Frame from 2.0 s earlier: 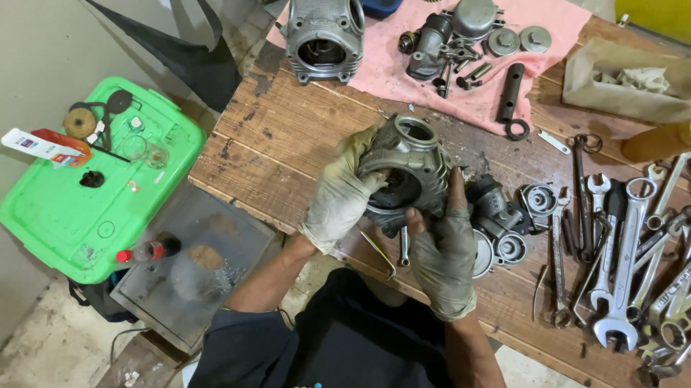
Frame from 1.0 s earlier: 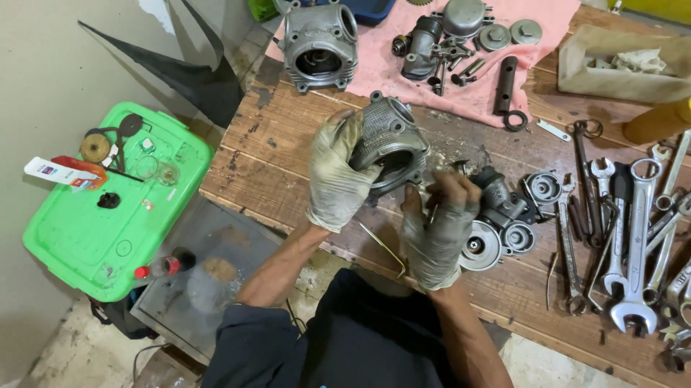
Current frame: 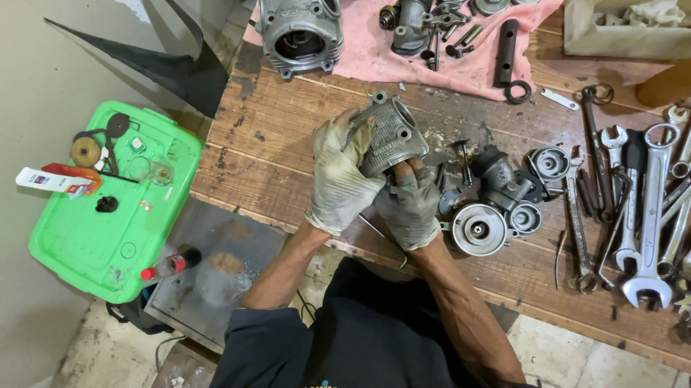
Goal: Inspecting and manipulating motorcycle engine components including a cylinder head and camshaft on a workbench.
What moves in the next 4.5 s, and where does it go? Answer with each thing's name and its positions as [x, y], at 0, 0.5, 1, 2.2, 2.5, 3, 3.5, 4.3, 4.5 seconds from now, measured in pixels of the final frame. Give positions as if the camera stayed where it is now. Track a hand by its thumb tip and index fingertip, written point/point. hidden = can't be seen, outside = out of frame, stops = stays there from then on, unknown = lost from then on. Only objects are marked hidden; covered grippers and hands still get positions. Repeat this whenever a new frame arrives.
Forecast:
dark metal rod: hidden hidden [437, 201] [437, 177] [425, 186] [412, 197] [409, 191] [403, 190] [403, 190]
left hand: [378, 174]/[371, 117] [373, 181]/[358, 104] [380, 167]/[378, 120] [389, 170]/[379, 117] [385, 173]/[380, 121] stops
right hand: [383, 167]/[388, 157] [394, 216]/[401, 207] [427, 257]/[433, 252] [429, 192]/[443, 181] [431, 192]/[423, 177] [429, 221]/[421, 202] [421, 213]/[418, 197] [416, 206]/[411, 212] [403, 209]/[409, 206]

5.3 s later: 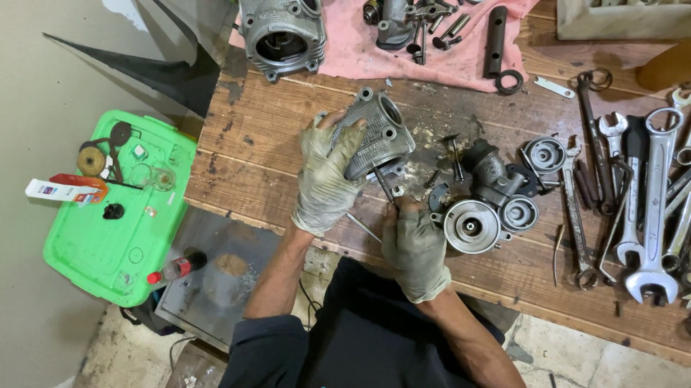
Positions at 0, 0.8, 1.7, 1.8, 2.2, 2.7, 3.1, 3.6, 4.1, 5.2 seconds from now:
grey textured cylinder head: [373, 135] [370, 136] [371, 132] [370, 135] [368, 135] [367, 135] [364, 135] [367, 136] [363, 140] [350, 118]
dark metal rod: [385, 188] [383, 190] [395, 213] [399, 213] [396, 191] [407, 158] [408, 151] [450, 181] [527, 124] [387, 230]
steel camshaft: hidden hidden hidden hidden hidden hidden hidden [413, 180] [508, 138] [500, 144]
left hand: [367, 176]/[364, 120] [368, 179]/[353, 120] [378, 170]/[356, 116] [373, 171]/[358, 120] [370, 169]/[358, 121] [370, 180]/[360, 120] [363, 177]/[358, 125] [366, 180]/[358, 125] [338, 171]/[332, 115] [332, 118]/[325, 70]
right hand: [394, 207]/[394, 201] [395, 216]/[392, 206] [408, 241]/[408, 228] [414, 243]/[414, 231] [409, 217]/[403, 212] [377, 173]/[382, 174] [372, 160]/[379, 166] [410, 196]/[423, 196] [528, 140]/[551, 157] [405, 248]/[401, 235]

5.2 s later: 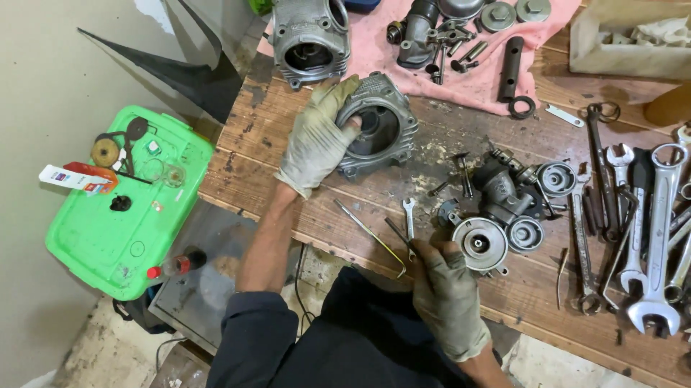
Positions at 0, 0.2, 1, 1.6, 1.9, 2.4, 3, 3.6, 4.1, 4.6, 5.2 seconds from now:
grey textured cylinder head: [374, 125] [372, 123] [361, 146] [355, 143] [357, 143] [361, 144] [361, 136] [360, 137] [360, 136] [358, 137] [359, 142]
dark metal rod: [401, 236] [396, 230] [380, 211] [386, 221] stops
left hand: [356, 123]/[355, 78] [351, 120]/[356, 75] [353, 167]/[348, 98] [327, 173]/[312, 104] [322, 164]/[326, 106] [327, 155]/[323, 111] [346, 179]/[331, 111] [351, 171]/[334, 112] [354, 172]/[331, 112] [346, 176]/[335, 115] [353, 172]/[335, 117]
right hand: [418, 255]/[415, 241] [406, 252]/[412, 241] [386, 237]/[391, 227] [496, 281]/[502, 278] [496, 278]/[499, 275] [491, 274]/[495, 272] [489, 268]/[491, 264] [483, 264]/[477, 264] [480, 268]/[483, 262] [479, 268]/[481, 265] [476, 263]/[476, 264]

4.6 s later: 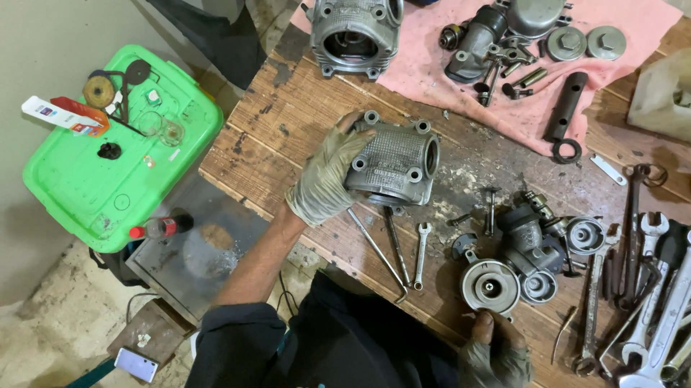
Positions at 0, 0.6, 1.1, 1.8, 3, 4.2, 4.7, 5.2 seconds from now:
grey textured cylinder head: [392, 162] [390, 165] [393, 162] [393, 162] [387, 163] [319, 142] stops
left hand: [370, 202]/[371, 131] [377, 195]/[369, 131] [382, 190]/[371, 131] [369, 201]/[371, 130] [378, 184]/[366, 130] [319, 169]/[286, 119] [315, 166]/[291, 118] [318, 173]/[287, 121]

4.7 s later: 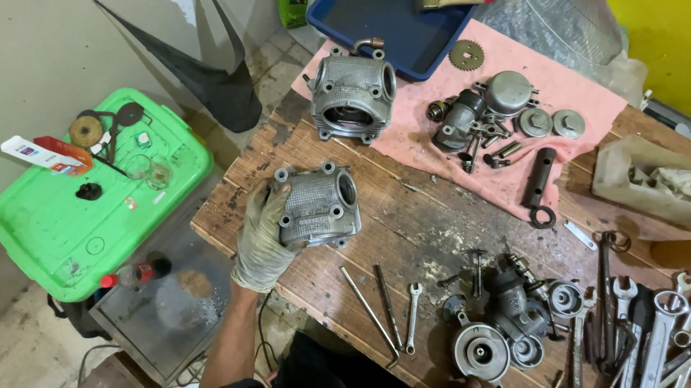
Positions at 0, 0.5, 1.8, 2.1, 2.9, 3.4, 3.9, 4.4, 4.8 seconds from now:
dark metal rod: [388, 307] [388, 307] [388, 307] [388, 307] [413, 318] [450, 309] [478, 298] [500, 304] [521, 308]
thin L-shaped hex key: [370, 313] [370, 313] [370, 313] [370, 313] [417, 327] [455, 292] [496, 281] [563, 288] [631, 297]
small silver combination wrench: [412, 318] [412, 318] [412, 318] [412, 318] [434, 316] [472, 310] [500, 304] [547, 313] [547, 313]
left hand: [309, 230]/[289, 183] [311, 235]/[285, 187] [325, 261]/[280, 228] [363, 320]/[366, 294] [410, 319]/[429, 299] [423, 280]/[458, 285] [444, 277]/[471, 271] [458, 275]/[485, 272] [462, 285]/[478, 276]

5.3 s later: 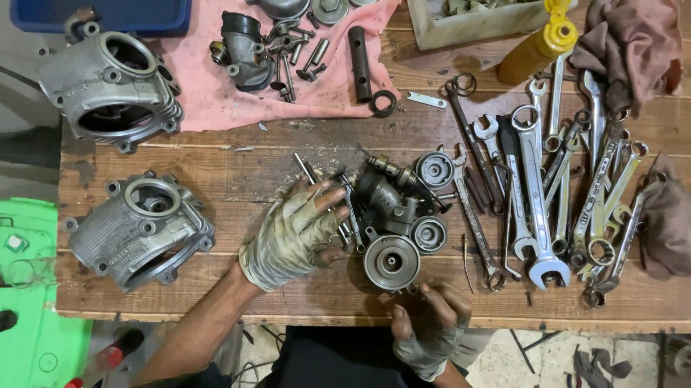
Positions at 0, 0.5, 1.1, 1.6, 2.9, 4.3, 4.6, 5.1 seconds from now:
steel camshaft: [391, 170] [391, 170] [391, 170] [391, 170] [391, 170] [427, 185] [447, 230] [447, 253]
left hand: [345, 254]/[346, 209] [351, 265]/[365, 216] [349, 252]/[359, 205] [350, 250]/[354, 205] [341, 195]/[366, 181] [423, 193]/[430, 169] [451, 242]/[455, 212] [455, 267]/[453, 231]
right hand: [402, 307]/[424, 290] [369, 290]/[388, 257] [369, 289]/[385, 254] [374, 288]/[385, 254] [370, 286]/[385, 259] [398, 298]/[420, 267] [464, 271]/[479, 224] [458, 272]/[480, 241]

